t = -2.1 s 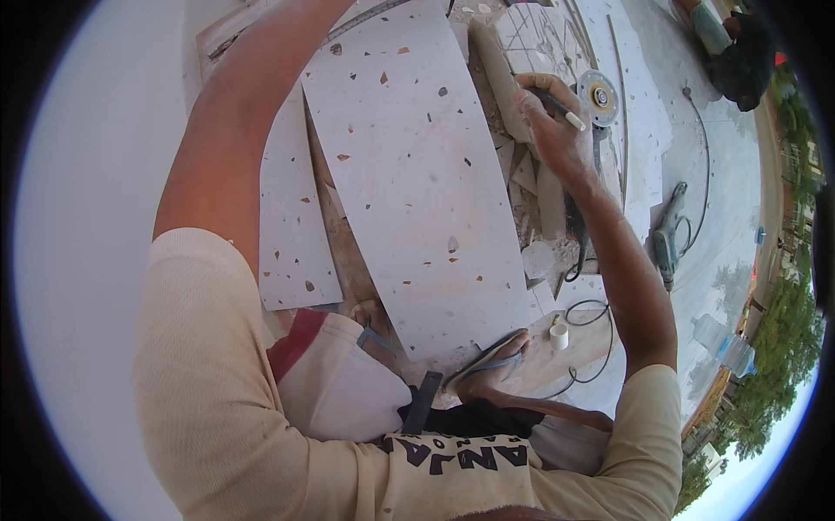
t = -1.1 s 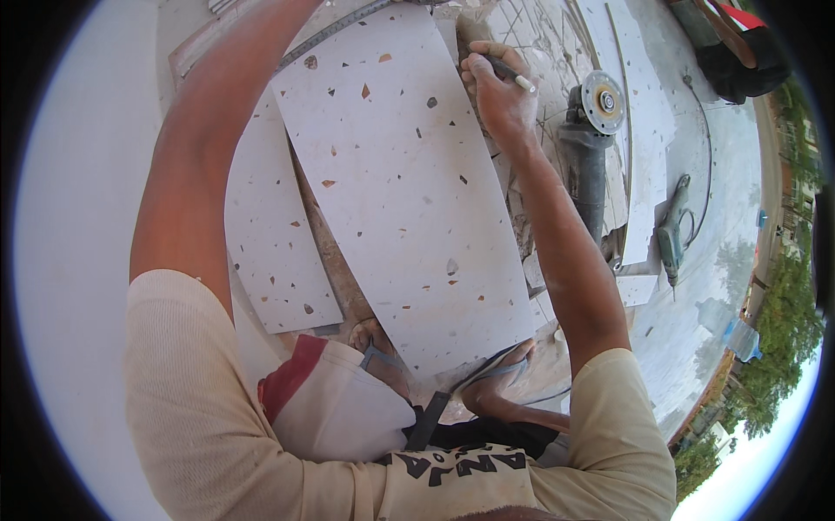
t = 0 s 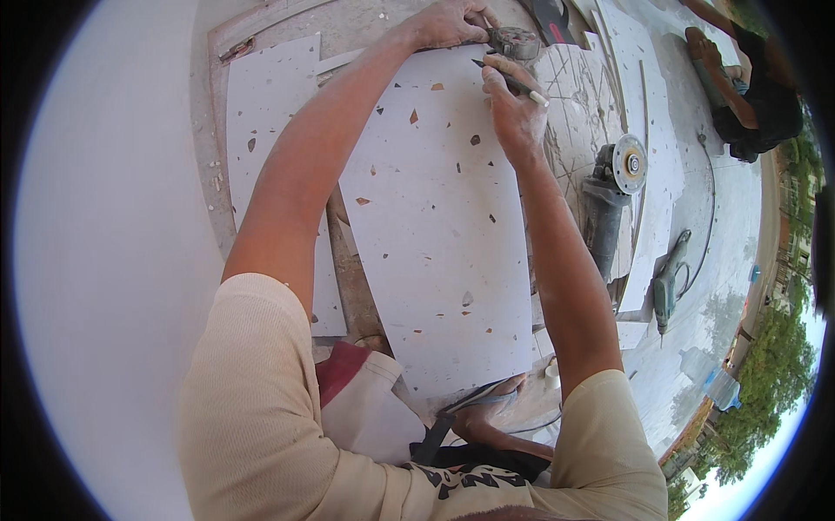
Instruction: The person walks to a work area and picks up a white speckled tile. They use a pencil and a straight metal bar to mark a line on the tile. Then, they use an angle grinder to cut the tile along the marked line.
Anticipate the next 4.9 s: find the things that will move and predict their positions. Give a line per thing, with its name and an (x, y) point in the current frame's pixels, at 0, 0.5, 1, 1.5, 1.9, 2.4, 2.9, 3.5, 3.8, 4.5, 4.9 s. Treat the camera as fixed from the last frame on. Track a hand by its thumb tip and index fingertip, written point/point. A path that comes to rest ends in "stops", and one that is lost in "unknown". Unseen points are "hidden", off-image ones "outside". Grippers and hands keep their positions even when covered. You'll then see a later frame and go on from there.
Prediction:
black pencil with white end: (510, 82) (515, 88) (513, 76) (497, 63) (493, 62) (491, 61) (493, 63) (567, 259) (625, 383) (515, 499) (522, 485)
dusty tape measure: (515, 43) (513, 41) (512, 41) (512, 41) (512, 41) (513, 41) (516, 43) (475, 31) (468, 33) (592, 126) (604, 417)
long straight metal bar: hidden hidden hidden hidden hidden hidden hidden (622, 480) (622, 480) (622, 480) (601, 501)
left hand: (481, 38)/(495, 27) (483, 35)/(493, 24) (478, 33)/(488, 27) (475, 32)/(485, 27) (481, 35)/(486, 24) (481, 34)/(487, 25) (482, 34)/(487, 25) (447, 19)/(485, 17) (456, 27)/(475, 33) (592, 119)/(600, 110) (602, 415)/(609, 406)
right hand: (487, 73)/(485, 63) (493, 77)/(491, 68) (489, 63)/(488, 59) (474, 53)/(478, 49) (471, 54)/(477, 49) (471, 53)/(476, 48) (473, 55)/(475, 51) (555, 258)/(558, 248) (617, 384)/(618, 375) (517, 498)/(516, 498) (523, 484)/(523, 492)

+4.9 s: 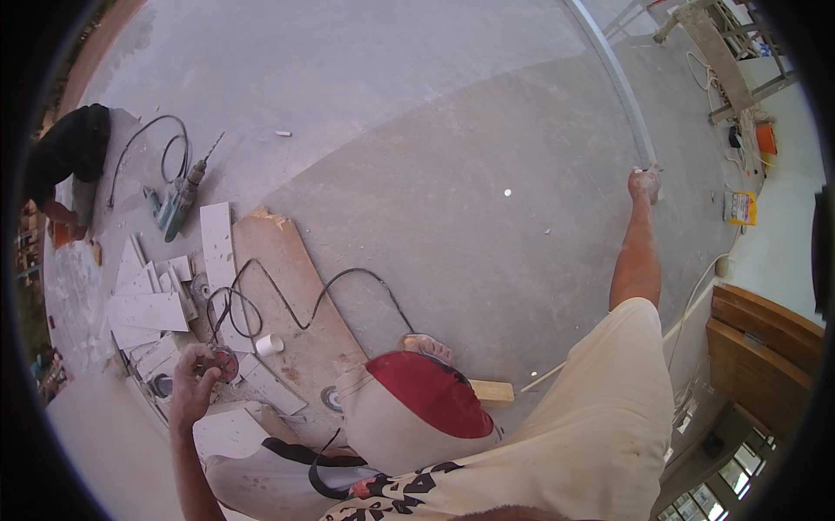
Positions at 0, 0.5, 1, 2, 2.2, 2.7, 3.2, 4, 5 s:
black pencil with white end: (638, 171) (623, 171) (606, 172) (200, 420) (245, 424) (282, 405) stops
dusty tape measure: (219, 365) (363, 334) (362, 326) stops
long straight metal bar: (611, 65) (595, 44) (557, 76) (79, 290) (176, 377) (233, 386) (241, 391) (257, 392) (257, 391)
left hand: (216, 373)/(211, 359) (367, 347)/(369, 341) (363, 338)/(366, 324) (171, 461)/(165, 455) (190, 463)/(188, 459) (203, 427)/(197, 432) stops
right hand: (636, 170)/(654, 165) (638, 167)/(654, 168) (587, 163)/(599, 167) (209, 417)/(183, 396) (249, 428)/(229, 409) (290, 416)/(273, 401) (297, 417)/(277, 400) stops

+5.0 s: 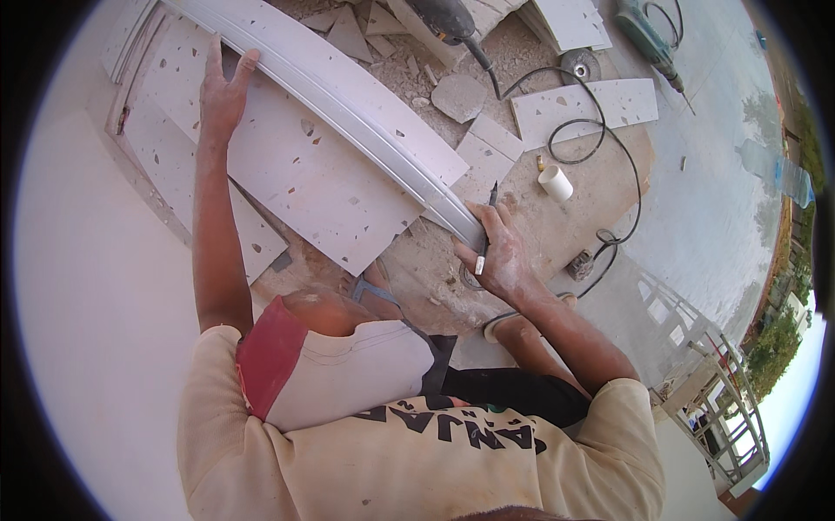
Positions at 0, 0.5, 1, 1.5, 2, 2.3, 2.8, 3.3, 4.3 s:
black pencil with white end: (487, 229) (488, 230) (488, 231) (486, 230) (512, 191) (404, 14) outside outside (397, 98)
long straight metal bar: (326, 107) (307, 89) (308, 87) (326, 105) (329, 98) (329, 95) (298, 77) (292, 70) (348, 115)
left hand: (259, 51)/(219, 37) (264, 50)/(220, 37) (263, 53)/(221, 38) (285, 73)/(221, 38) (293, 76)/(224, 36) (300, 74)/(227, 35) (304, 84)/(231, 43) (305, 83)/(231, 42) (296, 76)/(225, 37)
right hand: (462, 250)/(473, 206) (462, 248)/(474, 207) (463, 248)/(473, 208) (461, 251)/(471, 207) (480, 193)/(491, 153) (379, 6)/outside outside outside (385, 102)/(379, 93)

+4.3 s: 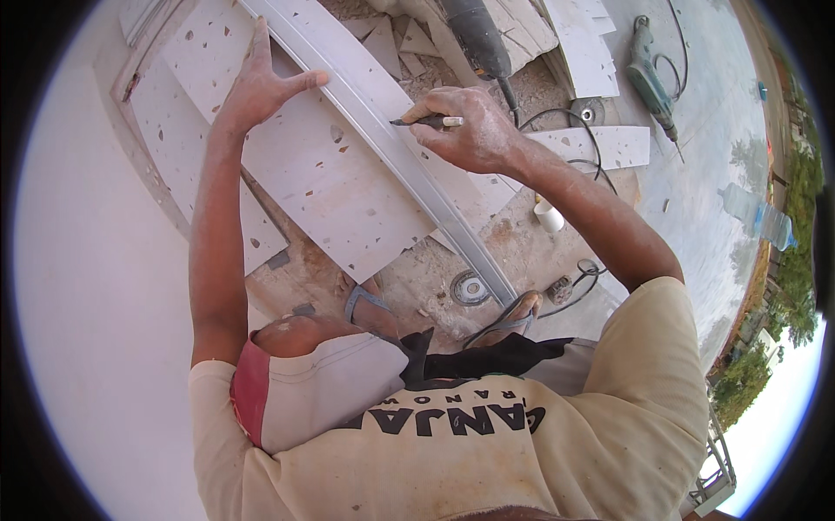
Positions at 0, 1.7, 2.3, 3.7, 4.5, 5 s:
black pencil with white end: (427, 121) outside (359, 43) (486, 198) (468, 180) (397, 81)
long straight metal bar: (369, 126) (343, 96) (348, 101) (362, 123) stops
right hand: (416, 124)/(410, 113) outside (345, 48)/(346, 46) (472, 206)/(474, 201) (451, 185)/(454, 176) (383, 91)/(386, 86)

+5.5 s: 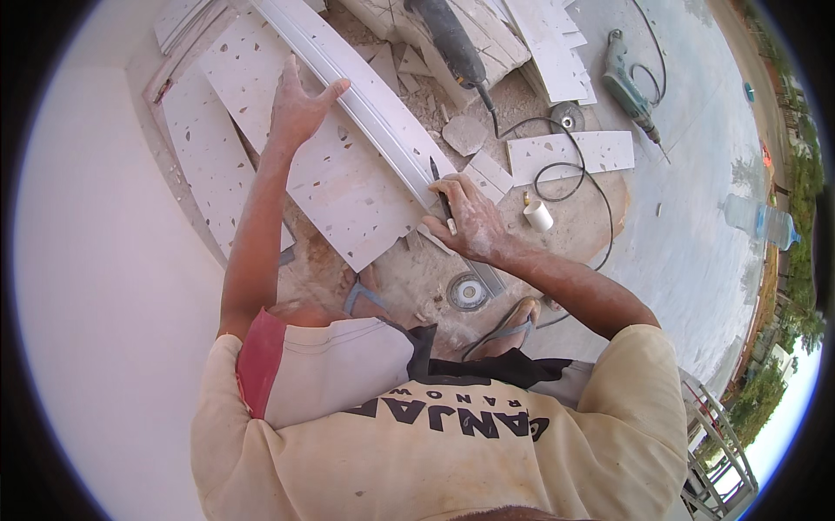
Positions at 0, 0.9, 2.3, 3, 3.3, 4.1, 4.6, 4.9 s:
black pencil with white end: (442, 195) (289, 186) (252, 217) stops
long straight metal bar: (365, 117) (227, 186) (198, 177) stops
angle grinder: (446, 36) (446, 36) (446, 36) (523, 35) (569, 75) (529, 139) (529, 147) (535, 151)
large white speckled tile: (329, 137) (329, 137) (326, 120) (337, 106) (341, 107) (343, 125) stops
left hand: (349, 82)/(290, 61) (202, 141)/(180, 143) (276, 138)/(255, 142) (284, 123)/(252, 131) (287, 112)/(252, 122) (547, 254)/(523, 191) (527, 244)/(509, 204) (526, 260)/(508, 217)
right hand: (431, 219)/(436, 184) (293, 231)/(285, 185) (461, 50)/(491, 24) (520, 79)/(540, 53) (557, 108)/(568, 80) (510, 157)/(509, 143) (509, 158)/(517, 146) (518, 170)/(532, 140)

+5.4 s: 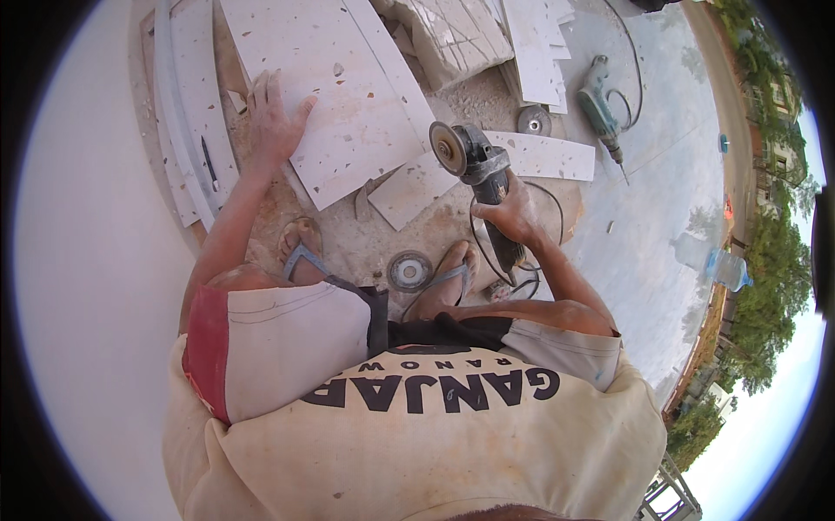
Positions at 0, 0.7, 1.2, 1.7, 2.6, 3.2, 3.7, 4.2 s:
angle grinder: (488, 185) (485, 184) (483, 183) (482, 179) (479, 169) (476, 160) (473, 153) (470, 148)
right hand: (473, 209)/(505, 170) (474, 212)/(508, 171) (474, 211)/(507, 171) (473, 207)/(505, 167) (471, 198)/(501, 157) (468, 189)/(499, 148) (465, 182)/(492, 146) (462, 178)/(488, 141)

